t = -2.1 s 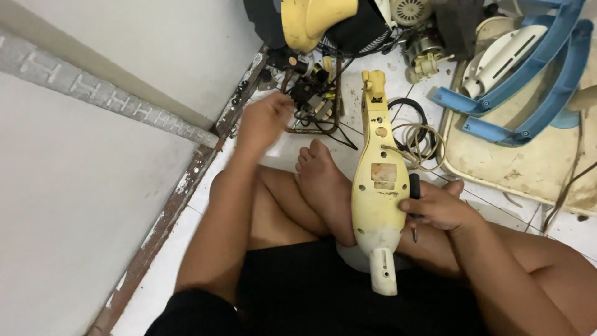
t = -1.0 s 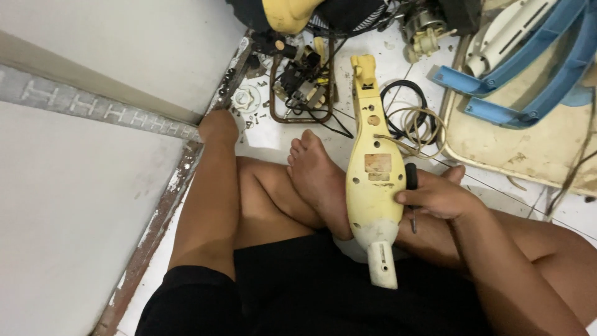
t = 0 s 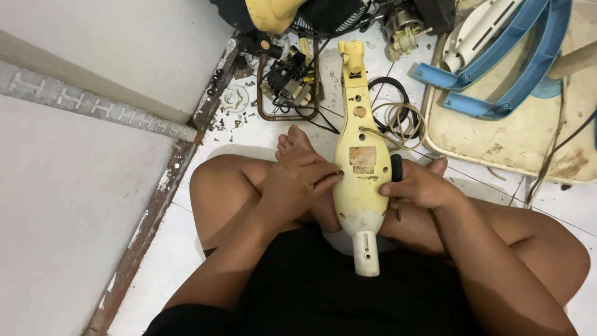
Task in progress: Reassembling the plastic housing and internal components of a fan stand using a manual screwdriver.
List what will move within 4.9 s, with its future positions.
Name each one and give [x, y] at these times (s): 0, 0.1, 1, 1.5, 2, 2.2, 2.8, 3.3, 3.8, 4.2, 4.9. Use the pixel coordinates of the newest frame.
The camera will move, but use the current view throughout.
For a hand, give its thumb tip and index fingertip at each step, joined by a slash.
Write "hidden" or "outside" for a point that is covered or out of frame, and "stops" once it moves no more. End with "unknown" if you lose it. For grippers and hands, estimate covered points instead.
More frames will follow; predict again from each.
black-handled screwdriver: [396, 178] [396, 177] [397, 177] [396, 177] [396, 177] [395, 177] [396, 177] [394, 178] [398, 180] [399, 179] [429, 219]
left hand: [340, 176]/[338, 170] [341, 176]/[338, 170] [341, 175]/[340, 169] [337, 172]/[334, 168] [338, 168]/[333, 162] [339, 165]/[334, 161] [339, 177]/[339, 166] [342, 183]/[340, 173] [340, 177]/[344, 142] [335, 155]/[348, 138] [349, 144]/[351, 133]
right hand: [378, 191]/[387, 199] [378, 190]/[387, 198] [379, 190]/[384, 195] [378, 189]/[383, 194] [376, 189]/[381, 193] [376, 189]/[380, 193] [377, 190]/[381, 195] [374, 190]/[379, 194] [380, 194]/[382, 198] [378, 191]/[384, 198] [406, 224]/[416, 220]

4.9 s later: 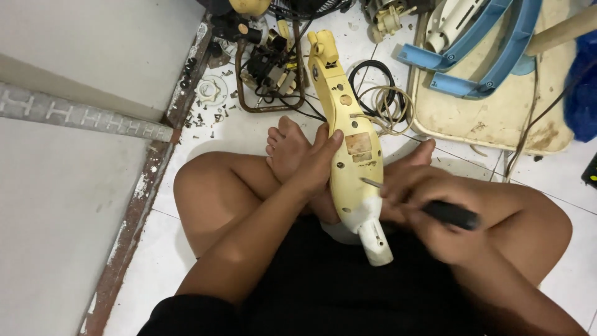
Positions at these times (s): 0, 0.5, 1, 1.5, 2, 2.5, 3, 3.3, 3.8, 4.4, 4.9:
black-handled screwdriver: [429, 205] [391, 188] [382, 191] [387, 188] [385, 195] [380, 177] [368, 185] [368, 183] [372, 180] stops
right hand: [406, 212]/[417, 208] [376, 192]/[382, 195] [369, 188]/[370, 194] [372, 186]/[376, 188] [370, 190]/[373, 195] [368, 182]/[379, 164] [370, 197]/[380, 171] [375, 193]/[380, 172] [375, 195]/[384, 172] [378, 190]/[383, 171] [375, 194]/[382, 167]

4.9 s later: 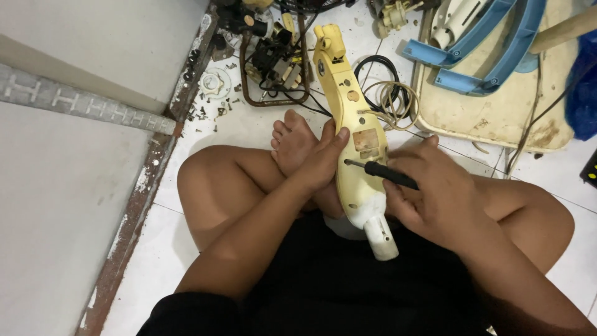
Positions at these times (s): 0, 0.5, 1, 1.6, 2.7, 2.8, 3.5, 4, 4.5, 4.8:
yellow plastic fan stand housing: [359, 145] [359, 146] [358, 146] [358, 145] [354, 148] [355, 147] [352, 149] [351, 148] [353, 143] [346, 146]
black-handled screwdriver: [382, 172] [383, 173] [382, 174] [376, 175] [372, 176] [372, 175] [373, 178] [372, 178] [449, 142] [463, 127]
left hand: [343, 131]/[342, 120] [343, 132]/[341, 120] [342, 132]/[341, 121] [343, 131]/[342, 121] [338, 129]/[334, 121] [339, 131]/[340, 122] [336, 135]/[337, 123] [340, 130]/[336, 118] [337, 161]/[341, 117] [325, 167]/[338, 118]
right hand: [383, 188]/[391, 160] [386, 188]/[396, 162] [386, 190]/[395, 156] [385, 188]/[392, 170] [376, 190]/[379, 175] [381, 196]/[383, 174] [376, 188]/[399, 174] [372, 189]/[389, 172] [497, 135]/[506, 120] [500, 114]/[489, 103]

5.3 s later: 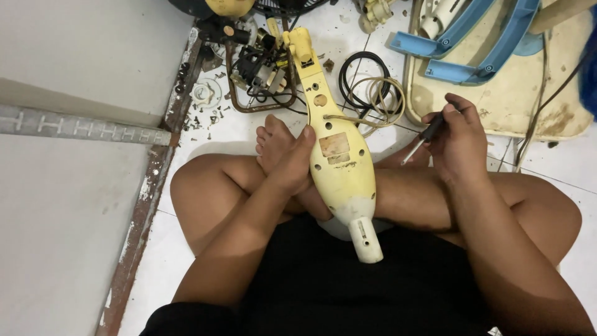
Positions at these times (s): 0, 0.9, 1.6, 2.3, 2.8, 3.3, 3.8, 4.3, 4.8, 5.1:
yellow plastic fan stand housing: [335, 150] [326, 157] [329, 163] [316, 170] [308, 180] [298, 200] stops
black-handled screwdriver: [429, 133] [416, 141] [410, 143] [409, 141] [406, 144] [403, 146] [404, 146] [403, 150] [398, 162] [398, 163]
left hand: [313, 125]/[277, 126] [300, 147]/[305, 115] [326, 172]/[336, 130] [256, 136]/[292, 124] [264, 150]/[214, 143] [173, 119]/[171, 111] [181, 123]/[184, 118] [185, 139]/[186, 138] stops
right hand: [452, 109]/[448, 95] [426, 114]/[422, 101] [415, 116]/[410, 105] [415, 116]/[411, 103] [411, 118]/[406, 105] [408, 123]/[401, 111] [408, 123]/[401, 111] [403, 131]/[397, 116] [395, 141]/[388, 123] [398, 142]/[391, 125]

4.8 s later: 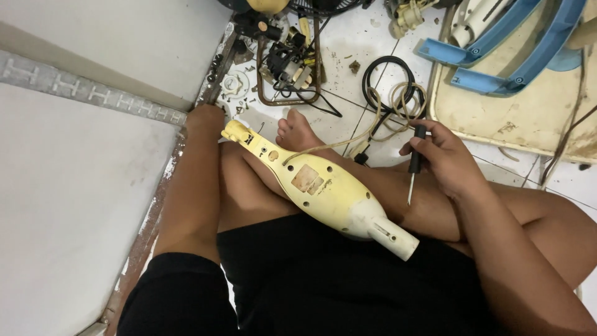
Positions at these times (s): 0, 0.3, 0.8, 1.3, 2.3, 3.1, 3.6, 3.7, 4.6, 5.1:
yellow plastic fan stand housing: [314, 185] [314, 185] [314, 185] [314, 185] [314, 185] [311, 190] [318, 185] [319, 180] [341, 161] [341, 159]
black-handled screwdriver: [416, 161] [416, 161] [421, 267] [436, 213] [437, 176] [431, 173] [427, 172] [431, 173] [376, 160] [362, 156]
small metal screw: hidden hidden [202, 121] [288, 170] [292, 175] hidden hidden hidden hidden hidden
left hand: [212, 116]/[213, 122] [215, 116]/[215, 120] [200, 122]/[197, 119] [281, 180]/[285, 170] [293, 200]/[293, 175] [274, 187]/[263, 176] [279, 175]/[288, 165] [283, 171]/[290, 160] [314, 138]/[326, 109] [312, 138]/[326, 110]
right hand: [416, 139]/[411, 121] [418, 140]/[413, 123] [426, 243]/[402, 221] [451, 194]/[434, 173] [452, 158]/[442, 142] [449, 156]/[435, 141] [449, 157]/[436, 138] [452, 159]/[439, 139] [371, 165]/[396, 149] [352, 160]/[370, 145]

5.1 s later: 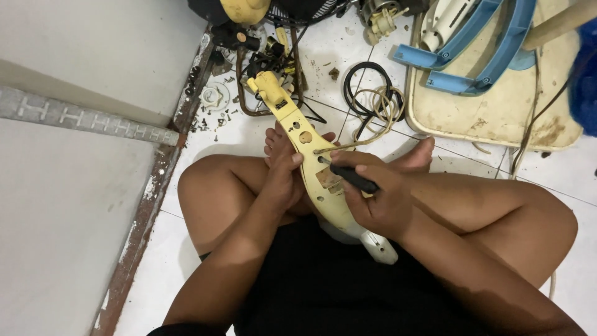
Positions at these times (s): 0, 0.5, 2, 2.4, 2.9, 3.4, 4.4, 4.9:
black-handled screwdriver: [351, 176] [349, 178] [343, 173] [344, 175] [339, 174] [348, 173] [355, 177] [351, 178]
left hand: [295, 157]/[305, 125] [296, 157]/[305, 127] [305, 160]/[304, 130] [303, 159]/[306, 129] [306, 163]/[307, 129] [307, 164]/[308, 133] [327, 161]/[307, 130] [324, 166]/[302, 131]
right hand: [341, 181]/[358, 166] [334, 182]/[359, 180] [338, 180]/[343, 164] [336, 187]/[359, 176] [350, 186]/[349, 176] [345, 188]/[361, 159] unknown

